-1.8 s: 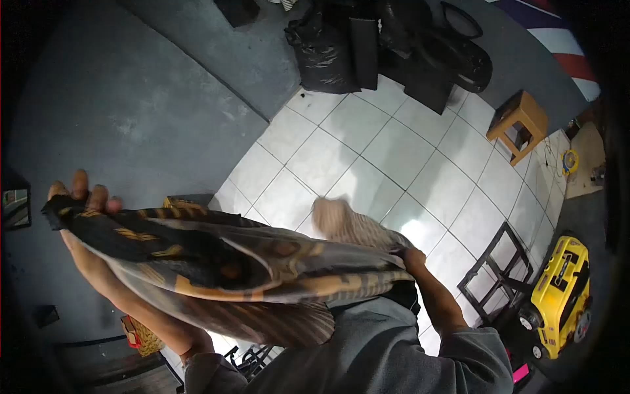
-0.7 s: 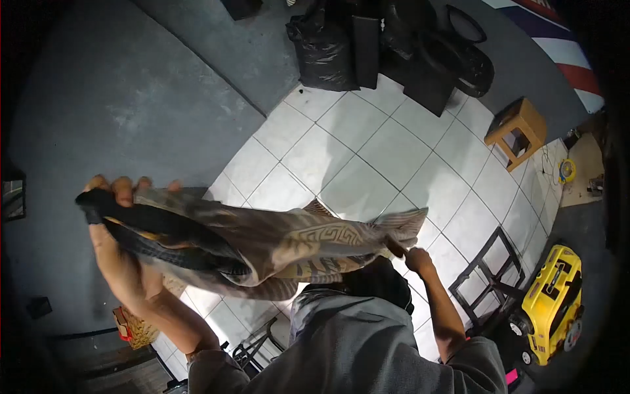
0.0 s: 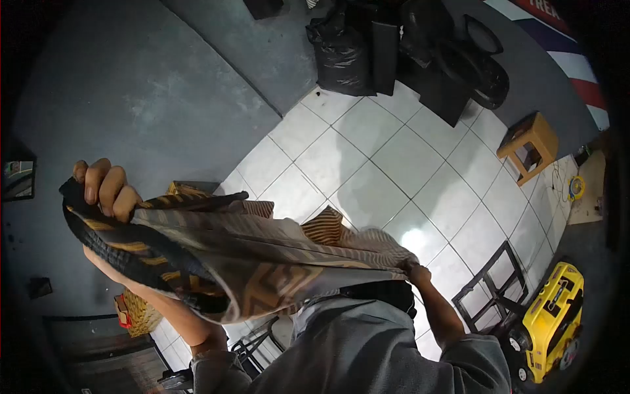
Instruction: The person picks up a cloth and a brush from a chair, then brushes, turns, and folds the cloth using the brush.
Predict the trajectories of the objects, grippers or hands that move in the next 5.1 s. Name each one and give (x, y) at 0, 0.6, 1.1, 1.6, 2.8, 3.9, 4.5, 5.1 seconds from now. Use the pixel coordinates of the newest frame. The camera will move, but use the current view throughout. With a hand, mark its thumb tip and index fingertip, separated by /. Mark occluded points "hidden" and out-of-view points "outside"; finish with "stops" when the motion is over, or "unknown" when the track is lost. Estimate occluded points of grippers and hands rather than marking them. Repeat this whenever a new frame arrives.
grey and gold patterned cloth: (241, 254) (229, 281) (224, 259) (223, 231) (304, 240) (227, 252) (242, 259) (269, 240)
wooden brush with reddish bristles: (349, 243) (351, 256) (321, 230) hidden (345, 202) (396, 259) (312, 245) (363, 179)
left hand: (74, 197)/(78, 174) (52, 204)/(59, 221) (68, 181)/(71, 197) (72, 191)/(76, 181) (279, 212)/(267, 218) (106, 237)/(114, 215) (102, 247)/(106, 205) (180, 197)/(190, 193)
right hand: (405, 270)/(406, 265) (361, 258)/(365, 255) (365, 243)/(361, 251) (407, 267)/(410, 263) (368, 244)/(360, 237) (397, 268)/(402, 267) (339, 253)/(330, 248) (376, 222)/(370, 213)

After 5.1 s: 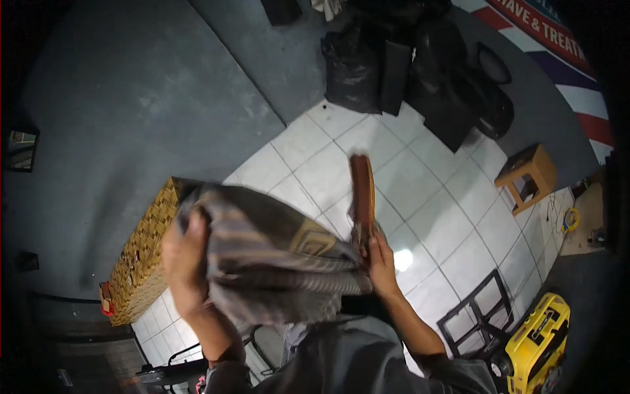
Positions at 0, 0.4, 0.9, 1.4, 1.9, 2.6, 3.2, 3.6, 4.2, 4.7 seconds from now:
grey and gold patterned cloth: (271, 258) (242, 264) (275, 253) (265, 284) (302, 266) (352, 231) (320, 237) (298, 230) (286, 230) (305, 248)
wooden brush with reddish bristles: (363, 202) (358, 262) (339, 196) (381, 262) (315, 233) (313, 222) (373, 208) (359, 258) (315, 233) (378, 201)
left hand: (187, 208)/(196, 203) (146, 230)/(155, 215) (188, 215)/(199, 196) (140, 268)/(155, 232) (239, 246)/(237, 218) (274, 207)/(279, 188) (253, 213)/(244, 197) (217, 214)/(201, 208) (260, 216)/(211, 215) (261, 236)/(249, 193)
right hand: (371, 244)/(366, 235) (367, 276)/(370, 271) (357, 256)/(345, 241) (380, 272)/(387, 266) (347, 276)/(347, 257) (350, 278)/(345, 255) (383, 262)/(378, 258) (377, 281)/(380, 276) (346, 278)/(344, 262) (387, 253)/(380, 250)

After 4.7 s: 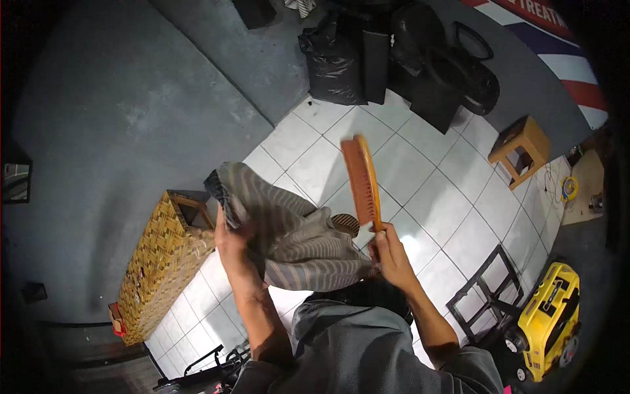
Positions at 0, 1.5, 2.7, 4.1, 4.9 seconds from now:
grey and gold patterned cloth: (290, 236) (328, 234) (282, 234) (297, 268) (322, 229)
wooden brush with reddish bristles: (364, 185) (392, 231) (310, 242) (348, 196) (372, 202)
left hand: (245, 227)/(231, 189) (261, 220)/(255, 197) (156, 251)/(148, 212) (250, 263)/(265, 234) (302, 197)/(305, 196)
right hand: (379, 236)/(373, 234) (396, 252)/(398, 250) (352, 265)/(350, 258) (329, 253)/(337, 243) (365, 253)/(366, 259)

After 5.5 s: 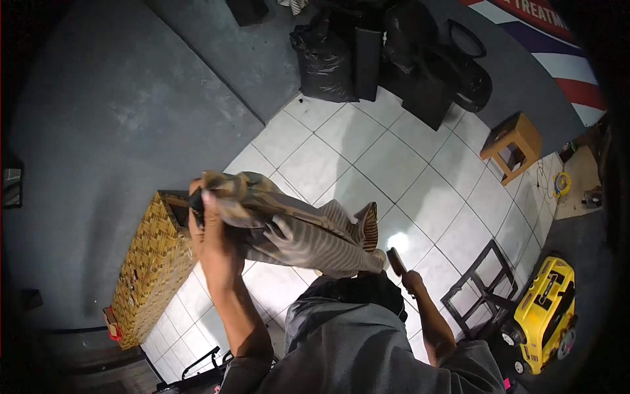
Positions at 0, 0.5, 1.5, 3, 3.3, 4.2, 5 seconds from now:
grey and gold patterned cloth: (290, 229) (282, 243) (250, 291) (317, 246) (326, 246) (341, 252) (340, 236)
wooden brush with reddish bristles: (397, 263) (318, 223) (374, 260) (367, 191) (392, 176) (391, 228) (381, 256)
left hand: (210, 197)/(220, 181) (204, 209)/(227, 184) (109, 320)/(114, 307) (311, 250)/(308, 239) (286, 234)/(281, 224) (292, 254)/(289, 238) (278, 279)/(281, 273)
right hand: (399, 271)/(404, 277) (348, 248)/(350, 248) (379, 261)/(386, 263) (329, 254)/(338, 233) (368, 238)/(380, 227) (408, 254)/(412, 248) (400, 281)/(401, 274)

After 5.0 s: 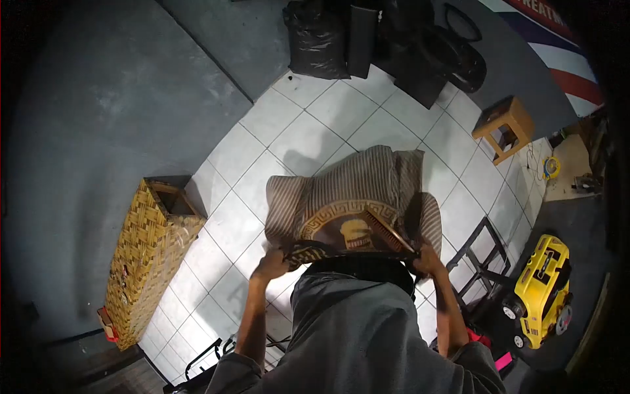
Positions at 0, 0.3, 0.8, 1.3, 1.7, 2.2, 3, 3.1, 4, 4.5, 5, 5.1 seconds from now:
grey and gold patterned cloth: (349, 212) (342, 264) (352, 275) (351, 262) (352, 213) (350, 215) (397, 180) (416, 175) (406, 173) (397, 187) (367, 179) (374, 179)
wooden brush with reddish bristles: (390, 231) (436, 236) (408, 246) (397, 206) (443, 167) (402, 196) (408, 176) (392, 220) (381, 220) (417, 158) (397, 254) (397, 229)
left hand: (287, 262)/(288, 255) (269, 284)/(276, 279) (292, 274)/(302, 277) (283, 245)/(287, 243) (278, 205)/(278, 202) (326, 239)/(335, 240) (406, 180)/(408, 181) (411, 163)/(414, 162) (385, 138)/(384, 125) (368, 153)/(381, 152) (242, 168)/(247, 125) (282, 146)/(302, 135)
right hand: (411, 256)/(411, 249) (439, 294)/(428, 273) (415, 268)/(415, 268) (409, 229)/(410, 230) (446, 202)/(450, 191) (405, 233)/(406, 228) (413, 219)/(399, 221) (397, 226)/(393, 225) (390, 238)/(394, 238) (413, 211)/(401, 207) (393, 264)/(397, 266) (398, 244)/(397, 250)

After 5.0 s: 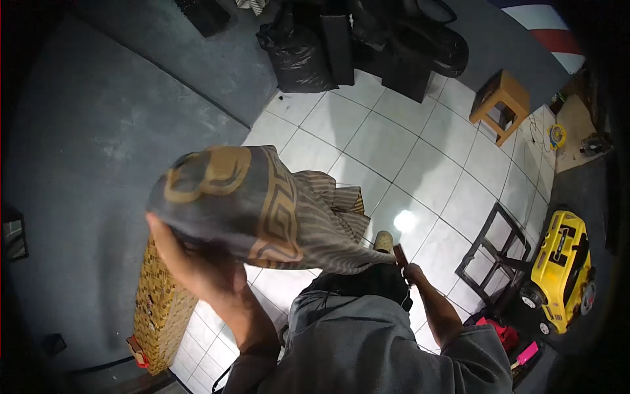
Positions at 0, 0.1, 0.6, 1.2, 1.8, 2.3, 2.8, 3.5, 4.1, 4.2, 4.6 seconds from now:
grey and gold patterned cloth: (271, 209) (279, 207) (272, 227) (292, 222) (345, 248) (290, 232) (317, 239) (301, 235) (269, 251) (279, 243) (279, 240)
wooden brush with reddish bristles: (401, 258) (394, 233) (347, 221) (358, 188) (373, 197) (389, 253) (307, 206) (367, 185) (396, 241) (387, 217) (319, 213)
left hand: (159, 223)/(172, 187) (189, 200)/(210, 185) (202, 257)/(186, 225) (212, 258)/(209, 213) (295, 271)/(322, 219) (206, 242)/(181, 192) (270, 246)/(284, 225) (249, 233)/(252, 227) (176, 244)/(189, 246) (209, 227)/(213, 229) (209, 225)/(213, 229)
right hand: (397, 268)/(402, 269) (395, 249)/(397, 254) (363, 240)/(364, 235) (383, 217)/(372, 233) (397, 219)/(393, 235) (396, 255)/(403, 260) (355, 223)/(351, 240) (381, 221)/(375, 227) (401, 254)/(405, 257) (396, 238)/(398, 243) (355, 243)/(357, 241)

